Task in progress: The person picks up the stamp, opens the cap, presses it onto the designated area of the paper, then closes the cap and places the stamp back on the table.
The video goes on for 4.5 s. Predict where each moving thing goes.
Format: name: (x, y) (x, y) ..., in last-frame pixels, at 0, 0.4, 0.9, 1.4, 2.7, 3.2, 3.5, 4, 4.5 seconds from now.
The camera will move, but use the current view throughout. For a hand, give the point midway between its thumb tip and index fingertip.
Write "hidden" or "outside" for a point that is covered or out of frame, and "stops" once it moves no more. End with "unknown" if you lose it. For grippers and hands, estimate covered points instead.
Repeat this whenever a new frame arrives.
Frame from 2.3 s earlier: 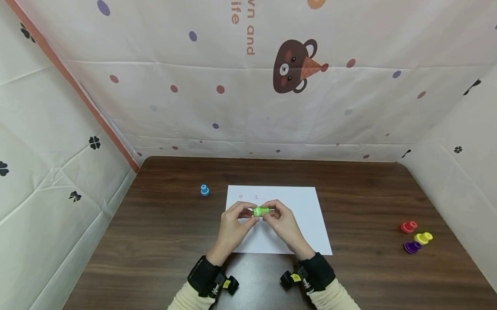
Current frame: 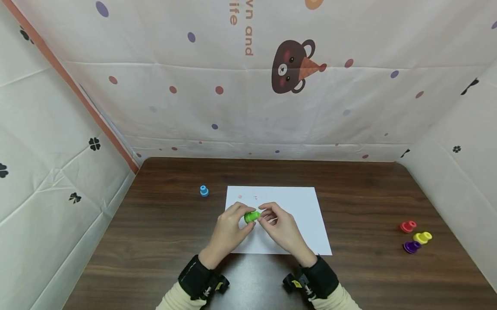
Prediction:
green stamp: (252, 216) (226, 205) (200, 195) (192, 196) stops
green stamp cap: (247, 219) (221, 208) hidden hidden hidden hidden hidden hidden hidden
purple stamp: (412, 246) (412, 246) (412, 246) (412, 246) (412, 246) (412, 246) (413, 245) (412, 244) (379, 225)
left hand: (255, 218) (228, 207) (201, 196) (195, 196) (195, 199) (202, 209) (203, 209) (204, 210) (213, 211)
right hand: (261, 216) (277, 216) (311, 214) (337, 215) (414, 241) (416, 244) (415, 245) (414, 245) (382, 228)

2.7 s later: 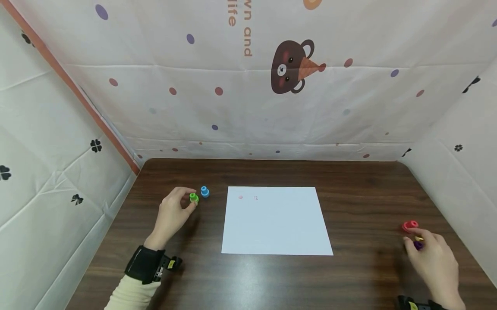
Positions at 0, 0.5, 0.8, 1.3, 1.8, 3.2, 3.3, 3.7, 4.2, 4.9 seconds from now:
purple stamp: (417, 245) (417, 245) (415, 245) (413, 244) (380, 225) (287, 208) (283, 209) (275, 211) (276, 211) (274, 215)
purple stamp cap: hidden hidden hidden hidden hidden (282, 208) (278, 209) (270, 211) (270, 212) (268, 216)
left hand: (195, 200) (203, 210) (203, 210) (204, 210) (213, 212) (265, 211) (268, 211) (274, 212) (274, 214) (272, 218)
right hand: (416, 241) (418, 244) (417, 245) (416, 245) (384, 228) (290, 209) (287, 210) (279, 212) (278, 213) (276, 217)

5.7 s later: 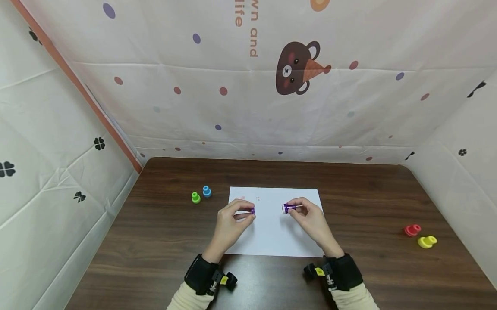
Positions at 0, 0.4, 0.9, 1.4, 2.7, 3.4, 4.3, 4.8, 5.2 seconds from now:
purple stamp: (289, 208) (285, 200) (277, 195) (275, 196) (273, 195) (273, 195) (280, 194) (289, 194) (287, 208)
left hand: (255, 213) (251, 216) (251, 218) (250, 219) (252, 220) (253, 220) (247, 220) (251, 219) (258, 219)
right hand: (291, 210) (285, 203) (276, 197) (275, 196) (275, 196) (276, 196) (281, 195) (289, 196) (286, 209)

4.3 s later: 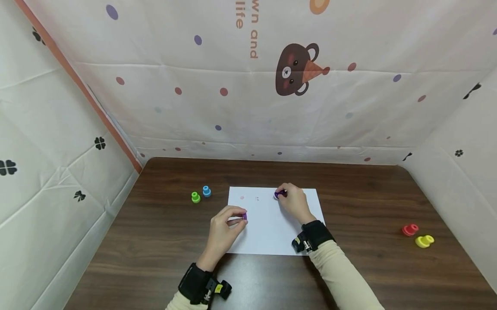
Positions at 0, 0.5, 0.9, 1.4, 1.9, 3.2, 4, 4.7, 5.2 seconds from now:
purple stamp: (280, 194) (288, 194) (286, 207) (275, 214) (273, 215) (273, 216) (267, 218) (229, 203) (215, 200)
purple stamp cap: (245, 216) (247, 215) (255, 216) (266, 215) (266, 216) (267, 218) hidden hidden hidden
left hand: (247, 219) (250, 218) (258, 218) (268, 217) (269, 217) (270, 219) (269, 220) (232, 205) (218, 200)
right hand: (280, 195) (288, 195) (285, 209) (275, 216) (272, 217) (274, 218) (268, 218) (302, 217) (337, 222)

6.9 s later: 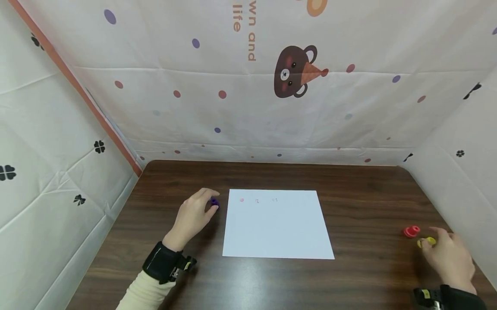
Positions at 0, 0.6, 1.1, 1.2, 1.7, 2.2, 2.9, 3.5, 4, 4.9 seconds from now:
yellow stamp: (426, 242) (426, 243) (414, 221) (401, 216) (329, 208) (292, 210) (277, 213) (278, 213) (286, 208) (294, 198)
yellow stamp cap: hidden hidden (405, 220) (391, 215) (322, 207) (286, 210) (270, 213) (268, 214) (261, 213) (255, 214)
left hand: (218, 203) (221, 208) (229, 209) (232, 209) (250, 208) (267, 212) (274, 214) (273, 217) (266, 216) (259, 216)
right hand: (436, 240) (437, 243) (425, 225) (410, 220) (335, 211) (296, 213) (279, 216) (280, 216) (288, 211) (295, 200)

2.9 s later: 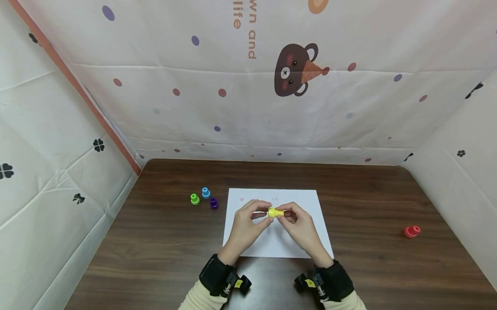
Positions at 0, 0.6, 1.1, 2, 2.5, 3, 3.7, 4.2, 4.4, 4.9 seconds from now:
yellow stamp: (276, 213) (278, 213) (286, 208) (294, 197) (292, 196) stops
yellow stamp cap: (269, 213) (268, 214) (261, 213) (255, 213) stops
left hand: (274, 214) (272, 216) (266, 215) (259, 215) stops
right hand: (279, 215) (280, 215) (288, 210) (295, 200) (293, 198) stops

